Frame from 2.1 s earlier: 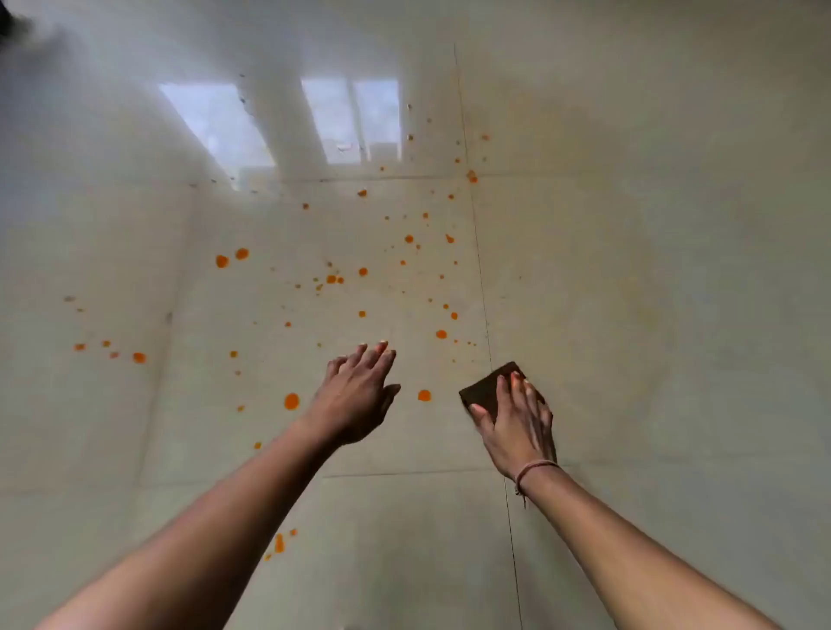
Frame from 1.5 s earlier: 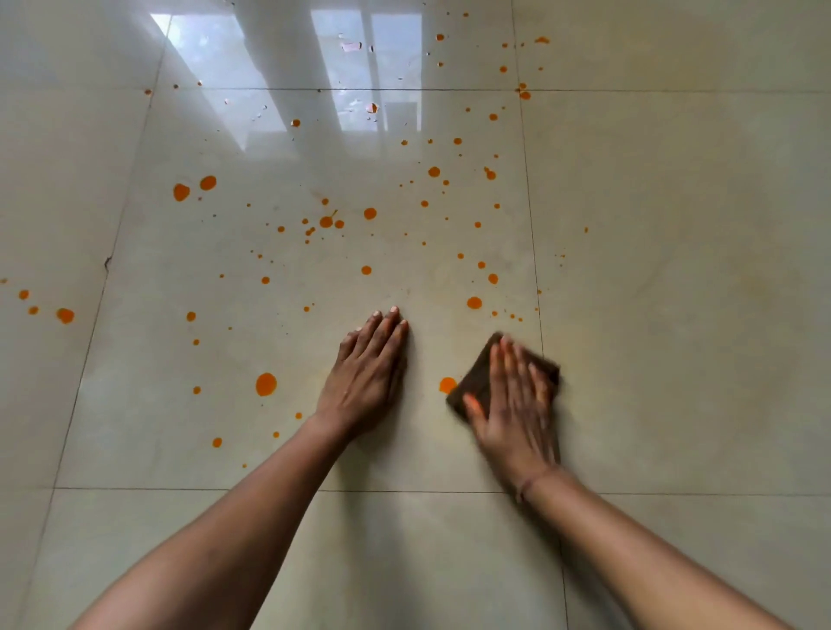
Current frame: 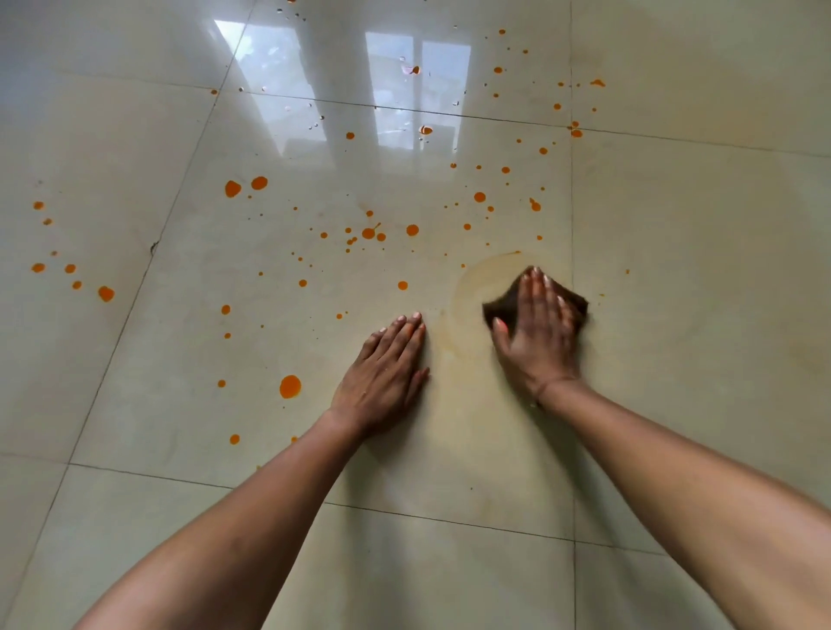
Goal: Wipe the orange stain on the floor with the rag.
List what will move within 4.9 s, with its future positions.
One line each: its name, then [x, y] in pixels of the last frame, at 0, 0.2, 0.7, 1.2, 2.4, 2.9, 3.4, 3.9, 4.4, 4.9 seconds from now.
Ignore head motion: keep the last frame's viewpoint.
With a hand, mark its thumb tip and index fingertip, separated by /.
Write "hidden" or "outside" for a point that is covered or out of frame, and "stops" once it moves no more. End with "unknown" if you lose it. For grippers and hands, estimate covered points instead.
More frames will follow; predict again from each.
dark brown rag: [534, 309] [482, 371] [427, 342] [384, 480] [264, 495] [193, 533] [214, 592] [212, 592] outside [181, 623]
left hand: [424, 365]/[416, 322] [395, 362]/[391, 326] [332, 457]/[326, 417] [310, 527]/[273, 484] [223, 600]/[109, 555] outside/[78, 591] outside/[59, 616] outside/[66, 610] outside outside
right hand: [500, 318]/[529, 280] [459, 407]/[460, 347] [404, 372]/[404, 309] [381, 529]/[354, 463] [257, 545]/[230, 479] [184, 583]/[165, 513] outside/[173, 598] outside/[171, 587] outside outside

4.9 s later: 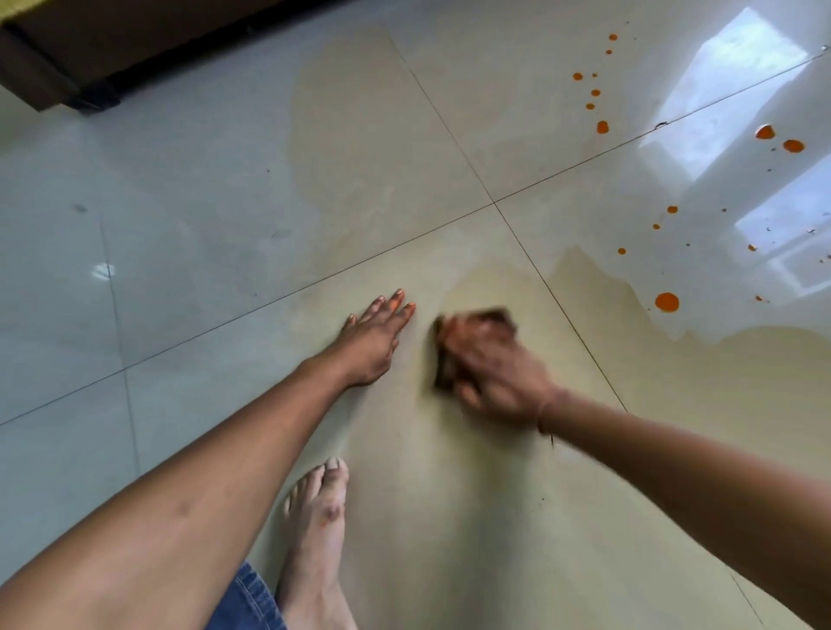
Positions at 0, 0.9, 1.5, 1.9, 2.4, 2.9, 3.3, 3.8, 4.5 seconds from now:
dark brown rag: [473, 349] [606, 405] [679, 304] [681, 269] [637, 285] [659, 231] [644, 254] [688, 256] [751, 292]
left hand: [394, 335]/[411, 300] [552, 319]/[536, 253] [608, 231]/[606, 183] [593, 236]/[593, 195] [585, 232]/[589, 199] [582, 223]/[587, 202] [580, 224]/[585, 202] [633, 205]/[627, 181] [692, 231]/[682, 197]
right hand: [463, 385]/[450, 335] [564, 424]/[591, 371] [637, 309]/[674, 270] [642, 266]/[691, 245] [591, 294]/[636, 262] [617, 237]/[658, 208] [604, 268]/[635, 229] [646, 264]/[682, 230] [703, 295]/[753, 267]

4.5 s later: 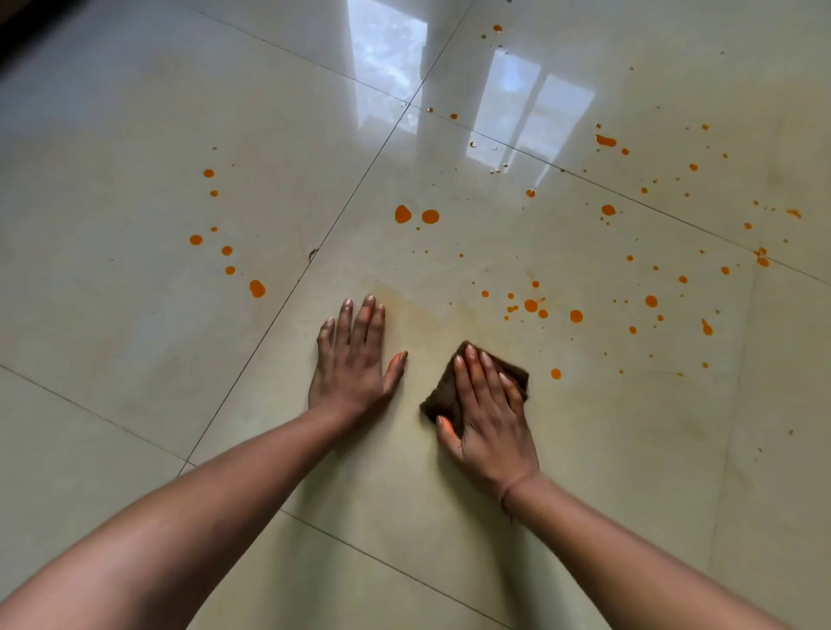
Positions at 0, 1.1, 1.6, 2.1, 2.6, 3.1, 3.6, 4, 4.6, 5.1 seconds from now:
dark brown rag: [475, 388] [474, 339] [448, 328] [341, 287] [299, 303] [229, 241] [217, 148] [225, 130] [213, 231] [267, 195]
left hand: [399, 357]/[375, 313] [401, 354]/[377, 305] [365, 343]/[363, 288] [266, 225]/[272, 193] [173, 220]/[174, 192] [129, 213]/[130, 188] [131, 216]/[132, 189] [132, 217]/[133, 191] [129, 219]/[133, 193] [133, 213]/[133, 190]
right hand: [443, 416]/[464, 358] [453, 373]/[442, 313] [425, 364]/[410, 305] [301, 314]/[320, 271] [264, 329]/[281, 281] [191, 269]/[208, 222] [179, 167]/[210, 135] [185, 148]/[214, 114] [192, 270]/[182, 222] [240, 223]/[246, 178]

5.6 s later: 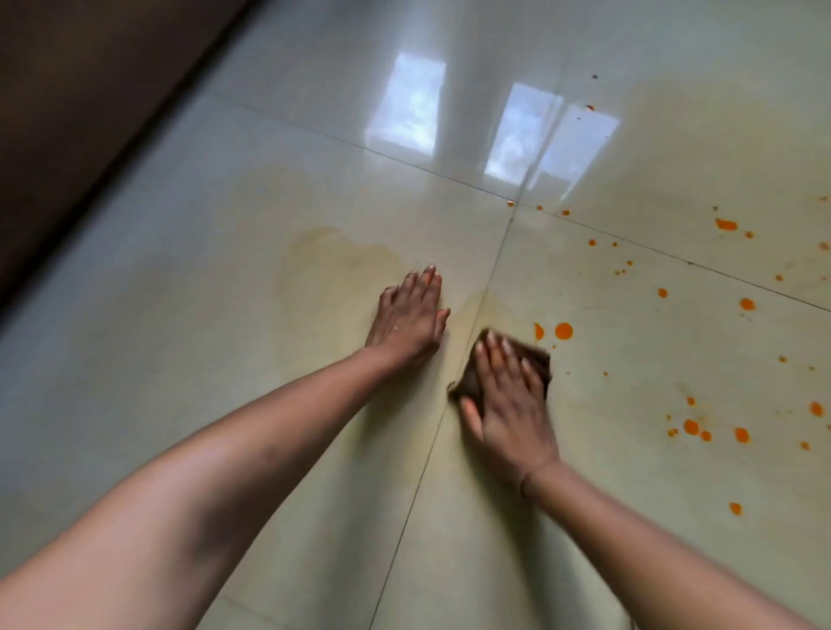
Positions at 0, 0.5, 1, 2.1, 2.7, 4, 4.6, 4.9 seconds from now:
dark brown rag: [503, 372] [541, 383] [582, 321] [538, 335] [359, 305] [573, 347] [676, 435] [669, 439]
left hand: [445, 310]/[433, 270] [444, 317]/[433, 276] [444, 317]/[431, 279] [373, 298]/[358, 263] [280, 313]/[267, 281] [462, 344]/[454, 306] [550, 424]/[533, 315] [572, 446]/[534, 319]
right hand: [466, 397]/[485, 344] [507, 410]/[521, 354] [539, 330]/[569, 293] [502, 359]/[516, 309] [337, 344]/[336, 294] [534, 367]/[552, 321] [630, 434]/[661, 400] [632, 477]/[638, 417]

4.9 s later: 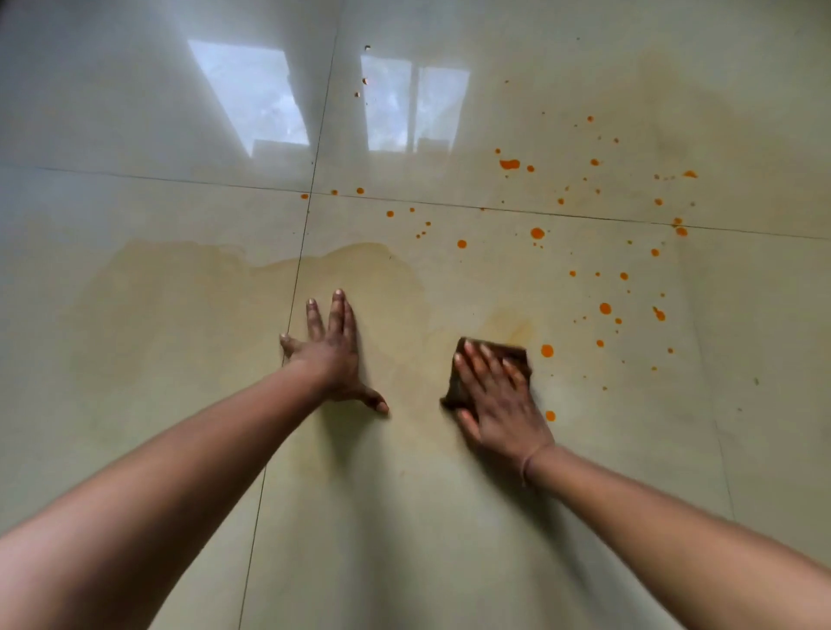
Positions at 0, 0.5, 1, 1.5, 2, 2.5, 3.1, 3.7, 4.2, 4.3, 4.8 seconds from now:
dark brown rag: [487, 374] [528, 339] [550, 368] [588, 336] [608, 330] [602, 310] [622, 362] [666, 345] [714, 403] [748, 382] [692, 388]
left hand: [394, 411]/[345, 302] [465, 441]/[455, 325] [475, 379]/[460, 312] [506, 409]/[496, 300] [505, 401]/[534, 308] [504, 401]/[531, 307] [545, 405]/[532, 304] [569, 409]/[577, 306] [573, 415]/[640, 344] [583, 425]/[639, 344] [592, 427]/[627, 333]
right hand: [461, 418]/[461, 362] [504, 374]/[501, 322] [527, 414]/[531, 365] [552, 358]/[569, 313] [571, 348]/[594, 308] [569, 332]/[578, 289] [585, 388]/[598, 342] [632, 355]/[659, 323] [673, 407]/[703, 379] [706, 373]/[741, 359] [655, 402]/[680, 365]

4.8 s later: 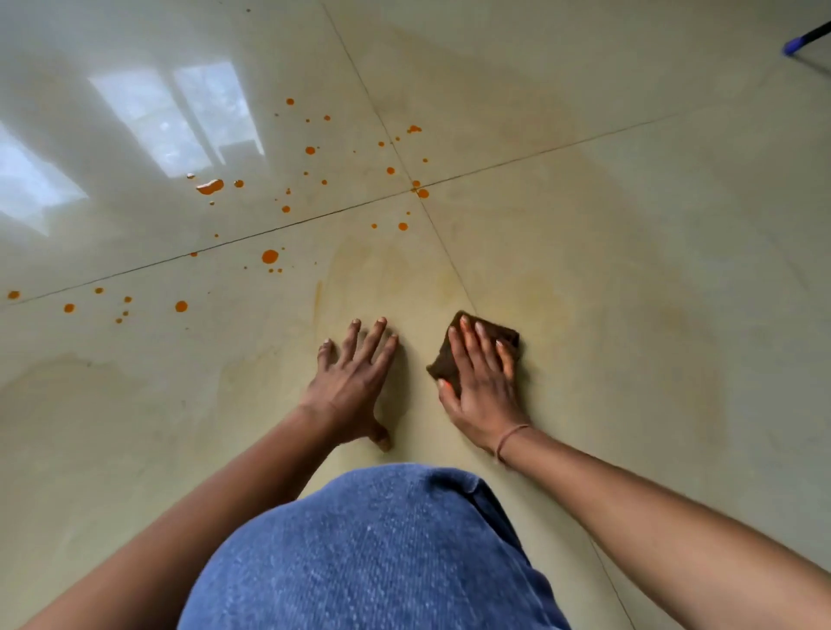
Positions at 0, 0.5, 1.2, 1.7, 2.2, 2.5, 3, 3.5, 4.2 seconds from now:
dark brown rag: [474, 352] [396, 305] [288, 301] [216, 242] [228, 315] [223, 361] [182, 326] [71, 290] [5, 359]
left hand: [391, 443]/[391, 330] [257, 432]/[180, 342] [196, 445]/[100, 361] [194, 443]/[98, 363] [197, 443]/[97, 363] [171, 448]/[88, 365] [54, 412]/[19, 298] outside outside
right hand: [446, 382]/[460, 332] [362, 337]/[375, 289] [268, 346]/[261, 292] [188, 279]/[188, 227] [216, 360]/[193, 312] [210, 412]/[187, 358] [175, 375]/[146, 326] [39, 337]/[46, 277] outside

